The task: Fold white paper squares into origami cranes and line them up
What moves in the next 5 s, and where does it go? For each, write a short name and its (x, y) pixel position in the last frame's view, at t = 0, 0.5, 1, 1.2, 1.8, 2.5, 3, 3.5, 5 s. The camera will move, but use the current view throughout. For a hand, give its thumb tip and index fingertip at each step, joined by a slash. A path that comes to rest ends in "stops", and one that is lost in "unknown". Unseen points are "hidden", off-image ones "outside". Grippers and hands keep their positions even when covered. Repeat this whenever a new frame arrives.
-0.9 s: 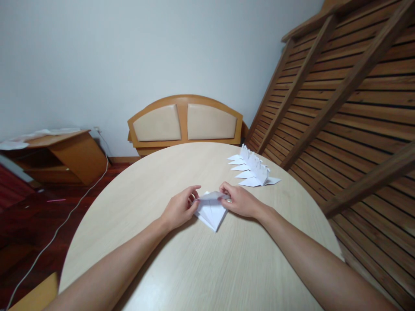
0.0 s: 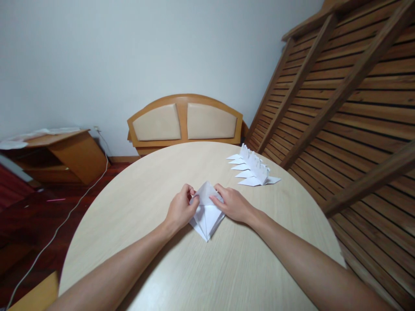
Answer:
partly folded white origami paper: (207, 212) (209, 215) (212, 214) (213, 216) (211, 224) (209, 210) (205, 200) (207, 195) (205, 198)
left hand: (197, 197)/(194, 198) (202, 196)/(202, 201) (204, 199)/(202, 196) (204, 200)/(202, 197) (199, 201)/(196, 198) (203, 209)/(206, 196) (204, 219)/(207, 196) (199, 197)/(198, 200) (206, 215)/(204, 208)
right hand: (211, 197)/(214, 197) (212, 197)/(214, 197) (216, 200)/(214, 195) (216, 198)/(216, 197) (210, 220)/(208, 205) (212, 218)/(207, 203) (211, 208)/(204, 205) (215, 198)/(211, 198) (214, 206)/(212, 206)

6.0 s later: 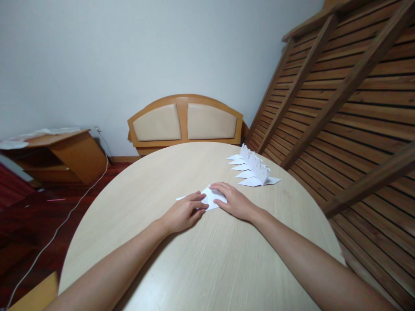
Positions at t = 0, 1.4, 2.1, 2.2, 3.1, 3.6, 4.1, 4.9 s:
partly folded white origami paper: (209, 198) (205, 201) (206, 203) (206, 203) (208, 206) (207, 207) (211, 209) (213, 209)
left hand: (203, 211)/(209, 208) (195, 202)/(204, 202) (205, 206)/(203, 193) (204, 206)/(204, 194) (201, 201)/(202, 200) (194, 199)/(196, 193) (199, 200)/(197, 200) (205, 203)/(201, 203)
right hand: (215, 200)/(208, 190) (216, 214)/(211, 215) (212, 204)/(205, 193) (213, 204)/(205, 194) (217, 197)/(216, 197) (214, 197)/(213, 194) (215, 199)/(212, 191) (215, 194)/(214, 193)

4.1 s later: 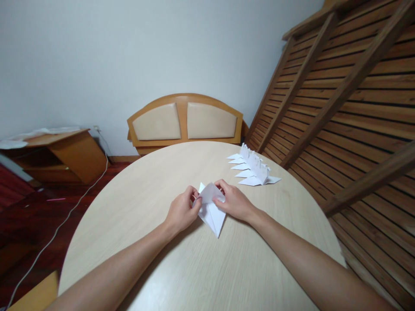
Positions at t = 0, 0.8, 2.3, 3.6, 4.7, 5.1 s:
partly folded white origami paper: (211, 208) (213, 208) (211, 199) (210, 202) (209, 205) (209, 205)
left hand: (200, 199)/(197, 200) (205, 203)/(201, 202) (205, 210)/(210, 200) (201, 206)/(210, 203) (200, 203)/(205, 202) (202, 205)/(203, 206)
right hand: (216, 199)/(213, 190) (215, 193)/(214, 193) (216, 201)/(211, 199) (212, 201)/(207, 195) (214, 201)/(210, 200) (212, 205)/(211, 204)

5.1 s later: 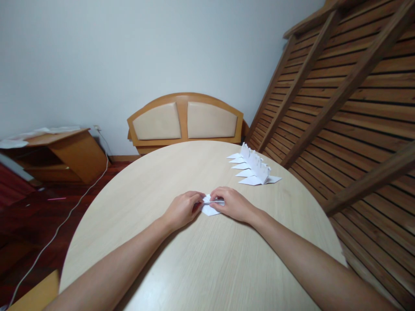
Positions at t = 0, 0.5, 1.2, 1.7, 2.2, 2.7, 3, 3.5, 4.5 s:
partly folded white origami paper: (209, 205) (210, 207) (208, 204) (206, 185) (204, 189) (205, 190) (205, 188) (201, 188) (205, 192)
left hand: (202, 205)/(203, 206) (202, 204)/(204, 203) (199, 200)/(203, 199) (196, 189)/(195, 189) (201, 189)/(200, 191) (208, 197)/(200, 193) (206, 196)/(195, 191) (208, 195)/(206, 188) (209, 194)/(209, 190)
right hand: (212, 204)/(211, 204) (211, 205)/(211, 205) (212, 199)/(209, 197) (209, 193)/(221, 172) (210, 191)/(209, 183) (211, 187)/(215, 185) (211, 187)/(211, 185) (208, 194)/(207, 192) (209, 192)/(210, 190)

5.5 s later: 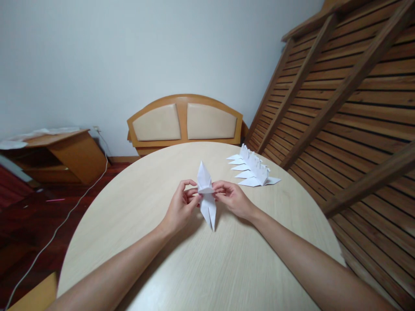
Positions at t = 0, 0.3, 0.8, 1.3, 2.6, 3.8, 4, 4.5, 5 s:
left hand: (205, 195)/(199, 188) (204, 197)/(208, 198) (207, 198)/(205, 190) (202, 196)/(206, 192) (206, 198)/(201, 199) (209, 198)/(204, 205) (207, 196)/(204, 203) (205, 196)/(197, 190) (204, 198)/(200, 198)
right hand: (211, 195)/(210, 193) (212, 195)/(210, 197) (210, 198)/(209, 188) (211, 194)/(210, 191) (211, 194)/(213, 178) (211, 196)/(213, 179) (209, 198)/(213, 186) (212, 196)/(208, 197) (212, 194)/(206, 198)

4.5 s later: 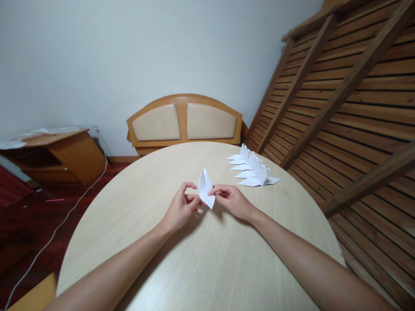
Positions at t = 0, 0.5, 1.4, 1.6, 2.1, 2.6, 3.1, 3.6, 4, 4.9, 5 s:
partly folded white origami paper: (206, 190) (207, 192) (208, 192) (209, 191) (207, 189) (207, 193) (208, 194) (207, 206) stops
left hand: (205, 196)/(197, 190) (204, 198)/(199, 198) (205, 198)/(204, 189) (203, 198)/(204, 191) (201, 196)/(206, 193) (202, 196)/(205, 198) (203, 196)/(206, 196) (202, 200)/(203, 202) stops
right hand: (212, 196)/(207, 196) (212, 194)/(205, 198) (210, 199)/(210, 181) (209, 199)/(208, 186) (210, 197)/(208, 191) (209, 196)/(207, 194) (210, 196)/(208, 196) (209, 201)/(211, 203) (210, 195)/(204, 186) (213, 196)/(212, 196) (212, 195)/(211, 194)

